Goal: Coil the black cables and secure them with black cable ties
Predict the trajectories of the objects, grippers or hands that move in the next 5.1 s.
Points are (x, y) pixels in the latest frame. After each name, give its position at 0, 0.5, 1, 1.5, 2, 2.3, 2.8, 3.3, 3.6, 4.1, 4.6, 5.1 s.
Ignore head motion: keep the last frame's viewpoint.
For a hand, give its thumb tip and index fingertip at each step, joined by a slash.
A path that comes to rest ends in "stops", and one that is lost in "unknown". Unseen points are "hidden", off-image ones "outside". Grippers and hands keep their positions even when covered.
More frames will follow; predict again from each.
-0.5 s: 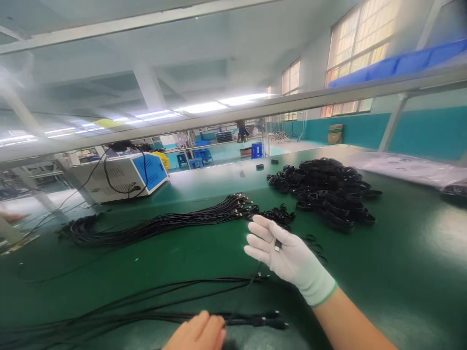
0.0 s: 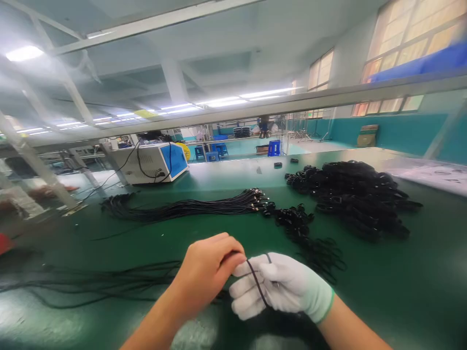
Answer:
black cable: (257, 282) (268, 272) (256, 300) (258, 280) (258, 283) (253, 283) (245, 323) (258, 273) (243, 302) (249, 318) (246, 305) (255, 324)
left hand: (242, 264)/(243, 274) (230, 283)/(234, 292) (249, 270)/(249, 276) (232, 306)/(235, 319) (226, 278)/(234, 286) (243, 305)/(239, 313) (238, 292)/(234, 295) (230, 311)/(238, 323) (241, 303)/(230, 302) (239, 296)/(235, 302) (243, 315)/(239, 299) (237, 319)/(248, 310)
right hand: (264, 270)/(241, 275) (265, 242)/(250, 241) (257, 302)/(241, 303) (251, 260)/(246, 256) (255, 260)/(241, 254) (240, 276)/(233, 269) (242, 322)/(235, 313) (253, 252)/(243, 245) (237, 298)/(230, 300) (245, 313)/(228, 331) (246, 326)/outside outside

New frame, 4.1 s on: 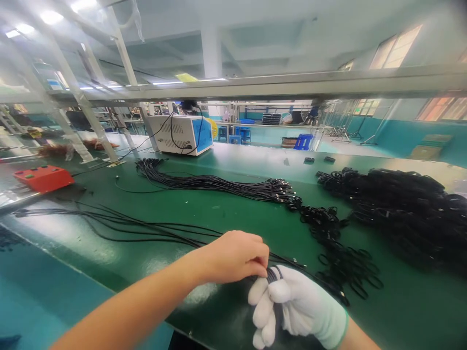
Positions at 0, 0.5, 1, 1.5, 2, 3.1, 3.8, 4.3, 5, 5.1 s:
black cable: (277, 297) (273, 284) (286, 304) (283, 304) (278, 301) (297, 260) (343, 235) (328, 239) (346, 230) (330, 233)
left hand: (265, 273)/(261, 278) (267, 291)/(263, 275) (262, 292)/(277, 289) (274, 302)/(293, 299) (268, 280)/(287, 290) (261, 251)/(261, 247) (313, 221)/(312, 221) (309, 225)/(320, 231) (309, 230)/(303, 233) (303, 230)/(295, 233)
right hand: (273, 291)/(253, 300) (275, 303)/(260, 320) (288, 335)/outside (272, 319)/(258, 314) (269, 348)/(249, 261) (289, 252)/(278, 248) (333, 227)/(321, 222) (316, 243)/(312, 245) (328, 220)/(327, 218) (311, 224)/(313, 220)

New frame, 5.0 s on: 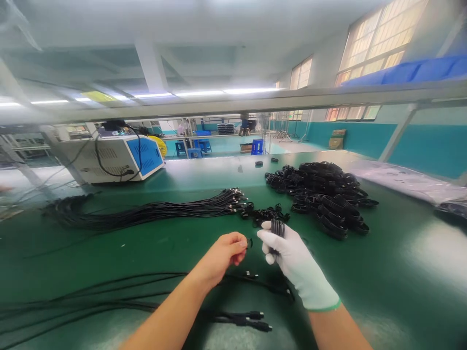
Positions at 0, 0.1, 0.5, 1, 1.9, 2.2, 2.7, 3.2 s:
black cable: (277, 236) (265, 243) (251, 271) (238, 261) (237, 290) (230, 298) (226, 274) (221, 290)
black cable tie: (250, 243) (241, 251) (218, 275) (221, 287) (226, 308) (213, 295) hidden hidden
left hand: (250, 245)/(246, 250) (242, 248)/(238, 253) (214, 276)/(217, 284) unknown
right hand: (261, 232)/(264, 227) (247, 241)/(253, 233) (243, 284)/(234, 270) (227, 291)/(221, 263) (224, 325)/(217, 286) (225, 335)/(214, 289) (216, 288)/(217, 262) (216, 317)/(205, 278)

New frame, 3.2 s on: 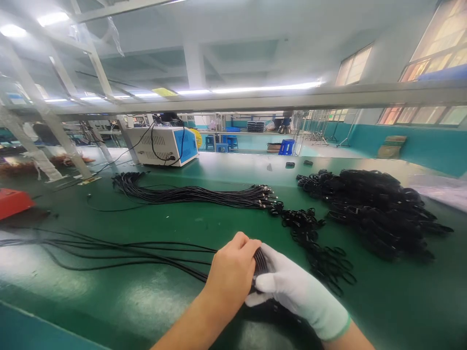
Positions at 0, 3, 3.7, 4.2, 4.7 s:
black cable: hidden (182, 259) (183, 238) (250, 282) (269, 273)
left hand: (246, 255)/(262, 246) (170, 267)/(177, 270) (156, 231)/(163, 229) (252, 286)/(249, 274) (265, 260)/(276, 271)
right hand: (258, 285)/(245, 253) (260, 259)/(263, 246) (244, 283)/(238, 258) unknown

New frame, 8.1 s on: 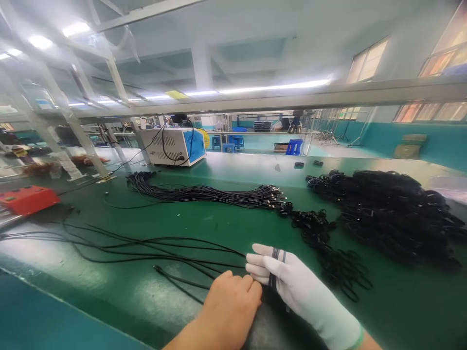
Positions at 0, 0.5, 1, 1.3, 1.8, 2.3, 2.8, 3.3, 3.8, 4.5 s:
black cable: (275, 270) (262, 309) (270, 267) (271, 269) (261, 300) (266, 302) (266, 295) (279, 311) (267, 318) (263, 294)
left hand: (250, 296)/(253, 306) (251, 289)/(247, 285) (231, 282)/(235, 290) (247, 289)/(250, 299) (256, 284)/(250, 279) (255, 274)/(257, 273) (254, 291)/(255, 288) (264, 295)/(286, 293) (262, 291)/(279, 298) (252, 277)/(271, 285)
right hand: (265, 253)/(257, 245) (258, 305)/(247, 308) (270, 246)/(258, 239) (262, 257)/(253, 246) (253, 296)/(240, 295) (265, 293)/(243, 300) (264, 321)/(255, 345) (273, 346)/(265, 345) (301, 299)/(282, 261) (252, 334)/(238, 281)

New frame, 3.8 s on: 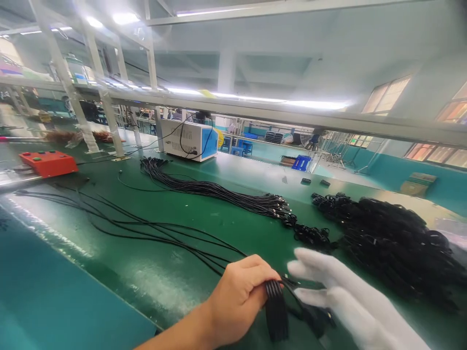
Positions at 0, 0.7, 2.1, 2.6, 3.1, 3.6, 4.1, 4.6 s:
black cable: (276, 309) (271, 289) (267, 285) (361, 251) (362, 250) (360, 249) (357, 246) (347, 250)
black cable tie: hidden hidden hidden hidden hidden (318, 277) (304, 258) (290, 229)
left hand: (273, 285)/(288, 294) (260, 273)/(278, 283) (254, 267)/(259, 272) (281, 248)/(281, 253) (327, 306)/(327, 279) (306, 267)/(310, 277) (295, 246)/(296, 255) (283, 235)/(284, 237)
right hand: (310, 297)/(291, 263) (261, 319)/(247, 273) (258, 290)/(254, 289) (358, 237)/(344, 230) (359, 237)/(346, 231) (357, 236)/(345, 231) (353, 235)/(341, 230) (342, 236)/(332, 232)

